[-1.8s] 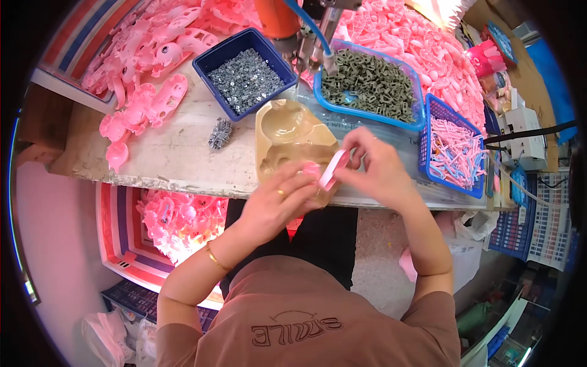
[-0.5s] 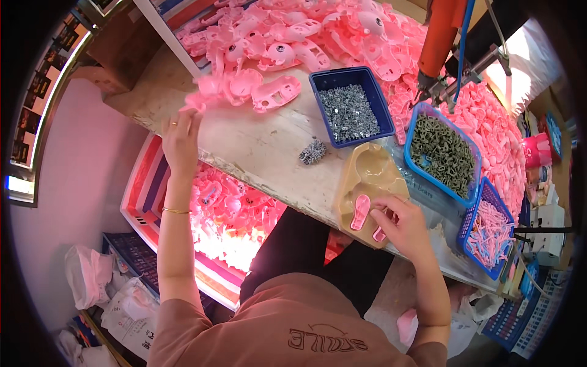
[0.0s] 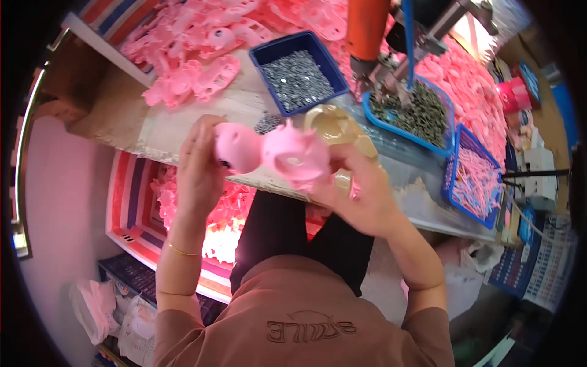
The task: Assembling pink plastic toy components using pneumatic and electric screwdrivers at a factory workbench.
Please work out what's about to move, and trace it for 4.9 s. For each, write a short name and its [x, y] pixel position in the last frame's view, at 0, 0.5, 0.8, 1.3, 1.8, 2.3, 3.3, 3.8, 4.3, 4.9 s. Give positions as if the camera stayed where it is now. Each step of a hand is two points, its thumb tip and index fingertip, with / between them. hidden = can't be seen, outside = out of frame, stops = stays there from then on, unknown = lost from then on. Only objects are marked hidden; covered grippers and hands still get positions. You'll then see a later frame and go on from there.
pink toy pony body shell: [275, 152] [344, 158] [352, 165] [352, 167] [351, 165] [346, 162] [339, 158] stops
small dark gray plastic connector: hidden hidden hidden hidden hidden hidden [367, 162] [360, 164] [365, 168] [367, 174]
thin pink plastic link rod: hidden hidden hidden hidden hidden hidden hidden [483, 157] [383, 170] [381, 175]
left hand: [200, 125]/[218, 120] [323, 183]/[318, 132] [341, 191]/[349, 147] [342, 191]/[350, 150] [343, 189]/[348, 149] [341, 189]/[348, 151] [365, 163]/[366, 163] [357, 151]/[358, 152] [365, 154]/[363, 160] [364, 156]/[363, 164]
right hand: [321, 191]/[326, 154] [356, 201]/[358, 178] [368, 196]/[376, 163] [368, 196]/[372, 166] [370, 190]/[371, 164] [416, 114]/[416, 112] [468, 168]/[466, 162] [479, 155]/[480, 153] [398, 176]/[410, 175] [392, 185]/[404, 183]

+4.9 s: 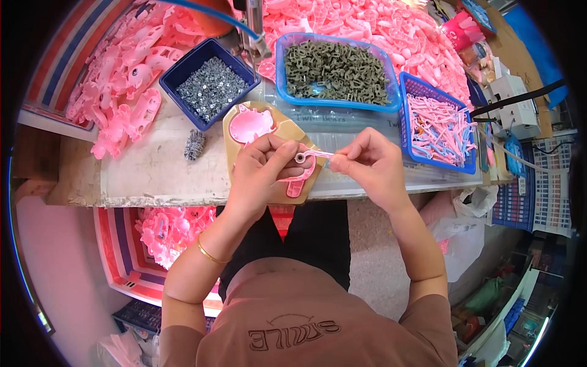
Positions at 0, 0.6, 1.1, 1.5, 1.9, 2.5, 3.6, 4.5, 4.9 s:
pink toy pony body shell: [271, 147] [266, 153] [262, 149] [261, 143] [271, 153] [268, 151] [271, 152] [258, 154] [258, 154]
orange electric screwdriver: [211, 15] [211, 15] [211, 15] [211, 15] [211, 15] [211, 15] outside outside [254, 9]
small dark gray plastic connector: [299, 159] [275, 163] [260, 161] [261, 155] hidden hidden hidden [257, 163] [257, 163]
thin pink plastic link rod: [316, 154] [286, 166] [268, 163] [272, 164] [277, 164] stops
left hand: [288, 141]/[293, 150] [253, 140]/[262, 144] [242, 162]/[242, 152] [253, 175]/[255, 163] [259, 185]/[261, 168] [260, 184]/[260, 165] [259, 163]/[261, 152] [218, 102]/[218, 100] [260, 137]/[253, 132]
right hand: [333, 161]/[345, 155] [287, 168]/[285, 158] [270, 169]/[275, 161] [271, 166]/[273, 158] [294, 169]/[298, 160] [284, 159]/[286, 150] outside [208, 32]/[215, 14] [209, 73]/[203, 51]

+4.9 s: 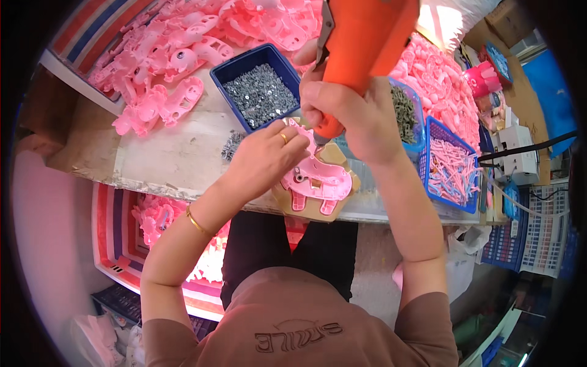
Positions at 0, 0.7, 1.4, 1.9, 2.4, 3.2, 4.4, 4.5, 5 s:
pink toy pony body shell: [315, 172] [324, 176] [313, 167] [313, 167] [312, 171] [315, 172] [282, 200] [206, 223] hidden
pink toy leg piece: [298, 201] hidden hidden hidden hidden hidden [258, 229] hidden hidden
pink toy leg piece: [327, 206] [327, 206] [327, 206] [327, 206] [327, 206] [327, 206] [292, 253] hidden hidden
orange electric screwdriver: [360, 46] [389, 93] [395, 106] [393, 111] [325, 69] hidden outside stops
black pneumatic screwdriver with blue hose: [338, 59] [338, 59] [338, 59] [338, 59] [357, 61] [402, 71] [408, 20] stops
left hand: [304, 153]/[299, 147] [325, 189]/[325, 171] [319, 199]/[328, 182] [321, 197]/[328, 182] [307, 203]/[314, 186] [306, 203]/[313, 182] [246, 237]/[247, 227] [178, 267]/[183, 248] [244, 227]/[255, 195]
right hand: [307, 88]/[296, 62] [337, 131]/[332, 107] [350, 132]/[349, 120] [349, 135]/[349, 132] [339, 109]/[329, 67] outside [436, 22]/[431, 26] [429, 75]/[425, 65] [429, 113]/[426, 106]

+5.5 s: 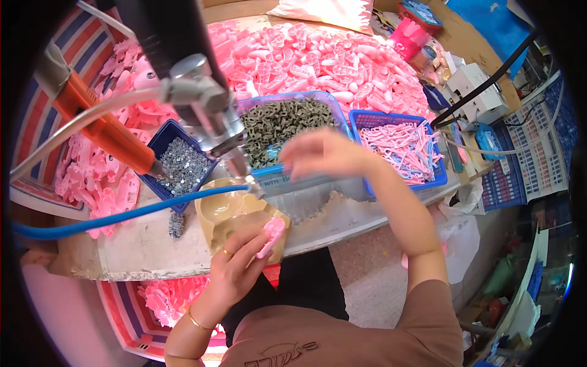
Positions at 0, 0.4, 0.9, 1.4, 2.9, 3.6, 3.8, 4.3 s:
pink toy pony body shell: [119, 198] [119, 198] [119, 198] [119, 198] [119, 198] [125, 204] [204, 225] [247, 230]
pink toy leg piece: [271, 237] [259, 244] [250, 242] [254, 247] [239, 243] [234, 251] [234, 251] hidden
left hand: [268, 252]/[270, 233] [257, 262]/[259, 242] [258, 266]/[255, 243] [259, 268]/[257, 248] [269, 280]/[273, 269] [137, 224]/[130, 213] [199, 256]/[198, 244] [244, 258]/[244, 235]
right hand: [294, 172]/[281, 162] [287, 80]/[298, 76] [349, 74]/[351, 71] [347, 75]/[343, 76] [246, 235]/[241, 226] [250, 228]/[245, 216] [261, 190]/[255, 180] [290, 251]/[270, 217]

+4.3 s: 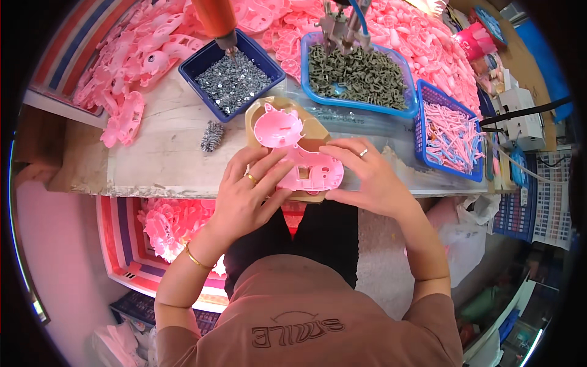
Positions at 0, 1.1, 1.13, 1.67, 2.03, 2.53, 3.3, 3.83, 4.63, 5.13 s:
pink toy pony body shell: [296, 156] [303, 151] [302, 151] [297, 151] [300, 148] [293, 146] [293, 146] [293, 146] [281, 147] [283, 143]
small dark gray plastic connector: hidden hidden hidden hidden [377, 84] [319, 146] [317, 161] [316, 165] [281, 155] [281, 154]
thin pink plastic link rod: hidden hidden hidden hidden hidden hidden [344, 151] [326, 161] [290, 158] [294, 157]
left hand: [279, 189]/[289, 162] [301, 177]/[302, 142] [300, 178]/[301, 143] [298, 179]/[298, 149] [305, 172]/[308, 142] [311, 139]/[316, 137] [312, 144]/[317, 145] [312, 152]/[313, 151] [253, 144]/[257, 133] [278, 182]/[278, 165]
right hand: [332, 192]/[324, 150] [325, 178]/[325, 144] [324, 177]/[323, 145] [375, 81]/[374, 73] [383, 84]/[377, 76] [367, 150]/[363, 143] [355, 156]/[350, 142] [324, 168]/[333, 160] [291, 161]/[291, 151] [292, 162]/[292, 155]

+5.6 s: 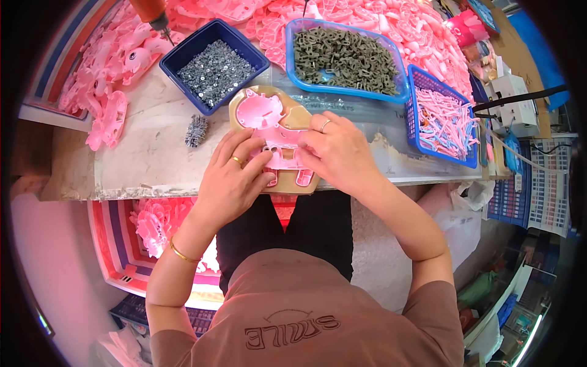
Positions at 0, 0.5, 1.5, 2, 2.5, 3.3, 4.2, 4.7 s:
orange electric screwdriver: [150, 11] [150, 11] outside [299, 6] [312, 10] [350, 56] [133, 19] hidden
black pneumatic screwdriver with blue hose: outside outside outside outside outside outside outside [338, 2]
left hand: [265, 175]/[267, 156] [264, 171]/[265, 152] [225, 84]/[219, 81] [279, 128]/[271, 119] [290, 141]/[281, 129] [298, 167]/[294, 152] [283, 175]/[285, 150] [286, 176]/[287, 149]
right hand: [302, 153]/[306, 146] [282, 139]/[284, 122] [195, 12]/outside [232, 37]/[231, 26] [243, 57]/[243, 35] [302, 96]/[306, 78] unknown

